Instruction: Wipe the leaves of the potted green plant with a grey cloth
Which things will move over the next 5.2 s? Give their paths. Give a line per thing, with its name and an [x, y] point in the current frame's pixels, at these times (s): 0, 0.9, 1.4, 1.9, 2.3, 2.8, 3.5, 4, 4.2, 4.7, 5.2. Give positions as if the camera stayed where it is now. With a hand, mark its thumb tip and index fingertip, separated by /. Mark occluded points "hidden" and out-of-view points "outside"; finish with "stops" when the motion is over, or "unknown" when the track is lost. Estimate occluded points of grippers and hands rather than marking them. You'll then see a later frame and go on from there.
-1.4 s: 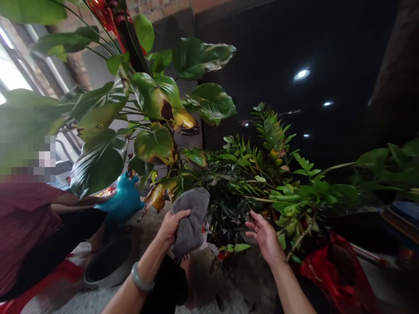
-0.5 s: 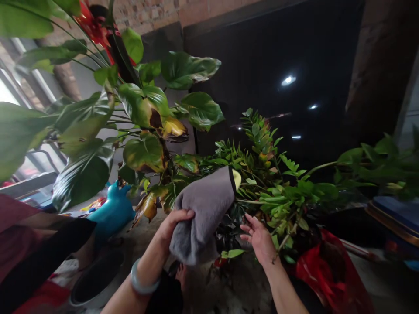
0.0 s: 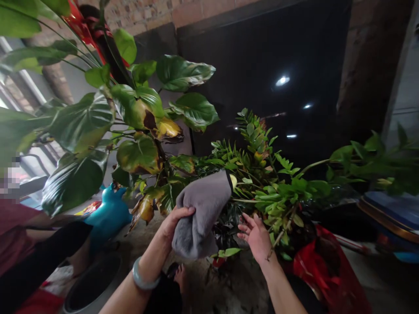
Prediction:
grey cloth: [202, 214] [210, 247] [209, 256] [206, 271] [205, 256] [196, 263] [169, 263] [194, 227] [202, 215] [213, 211] [214, 208]
left hand: [196, 211]/[199, 204] [202, 241]/[209, 227] [199, 253]/[207, 240] [195, 265]/[204, 251] [198, 256]/[208, 240] [189, 257]/[199, 240] [161, 254]/[167, 243] unknown
right hand: [253, 214]/[243, 215] [251, 215]/[247, 217] [240, 227]/[244, 224] [245, 223]/[247, 218] [250, 219]/[245, 215] [248, 220]/[243, 217] [249, 220]/[244, 218] [247, 220]/[242, 216] [247, 219]/[243, 216] [250, 216]/[244, 215] [252, 216]/[246, 216]

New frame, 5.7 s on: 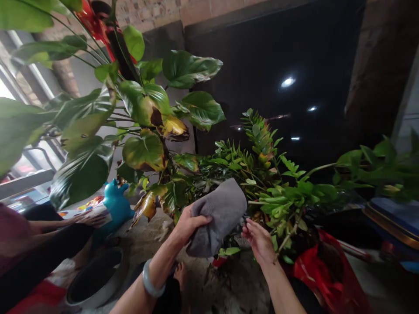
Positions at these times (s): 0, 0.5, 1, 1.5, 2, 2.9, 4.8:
grey cloth: [215, 216] [211, 218] [209, 215] [203, 221] [184, 222] [189, 223] [215, 261]
left hand: [210, 224]/[213, 209] [206, 226]/[209, 210] [204, 225]/[207, 209] [197, 230]/[201, 216] [181, 226]/[184, 215] [180, 225]/[184, 208] [211, 254]/[217, 239]
right hand: [246, 223]/[248, 220] [245, 225]/[247, 220] [249, 221]/[247, 217] [247, 222]/[245, 217] [248, 221]/[245, 218] [249, 221]/[245, 218] [253, 218]/[248, 217]

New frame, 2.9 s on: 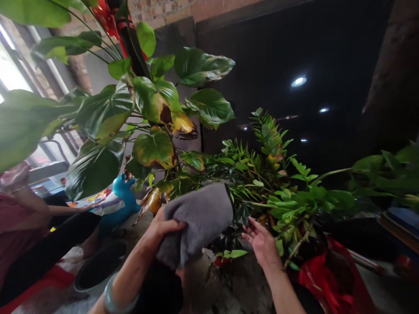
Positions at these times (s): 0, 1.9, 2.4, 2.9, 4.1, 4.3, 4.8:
grey cloth: [195, 222] [220, 262] [210, 264] [207, 261] [188, 238] [204, 216] [228, 201]
left hand: [186, 223]/[190, 207] [216, 254]/[223, 240] [206, 253]/[213, 240] [197, 247]/[204, 231] [182, 233]/[187, 216] [198, 221]/[199, 210] [220, 208]/[220, 197]

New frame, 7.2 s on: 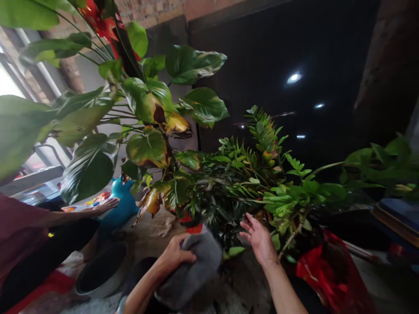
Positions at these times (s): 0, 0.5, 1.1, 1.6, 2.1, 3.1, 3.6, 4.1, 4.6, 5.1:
grey cloth: [192, 269] [221, 220] [222, 224] [223, 215] [210, 214] [221, 224] [207, 243] [203, 265] [233, 255] [255, 254]
left hand: [194, 251]/[198, 240] [220, 212]/[217, 203] [225, 218]/[225, 208] [221, 216]/[220, 206] [206, 218]/[205, 207] [224, 223]/[216, 210] [208, 231]/[202, 218] [191, 243]/[197, 226] [229, 247]/[231, 237] [230, 250]/[237, 251]
right hand: [252, 219]/[249, 215] [253, 218]/[249, 215] [260, 216]/[256, 215] [259, 216]/[255, 216] [258, 217]/[252, 215] [260, 230]/[258, 233] [265, 233]/[261, 234] [265, 235]/[262, 233] [269, 240]/[268, 243] [245, 267]/[247, 265]

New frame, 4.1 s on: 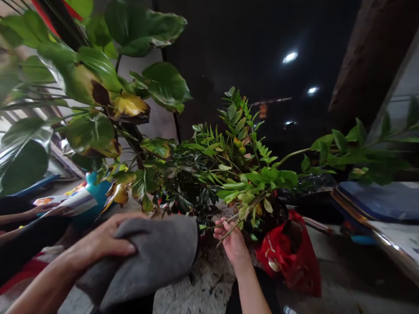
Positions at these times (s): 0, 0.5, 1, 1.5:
grey cloth: [147, 257] [181, 245] [209, 241] [209, 196]
left hand: [135, 238]/[149, 219] [178, 238]/[184, 228] [177, 241]/[193, 239] [162, 210]/[167, 215]
right hand: [224, 222]/[223, 220] [227, 226]/[229, 229] [202, 252]/[208, 249] [195, 197]/[208, 195]

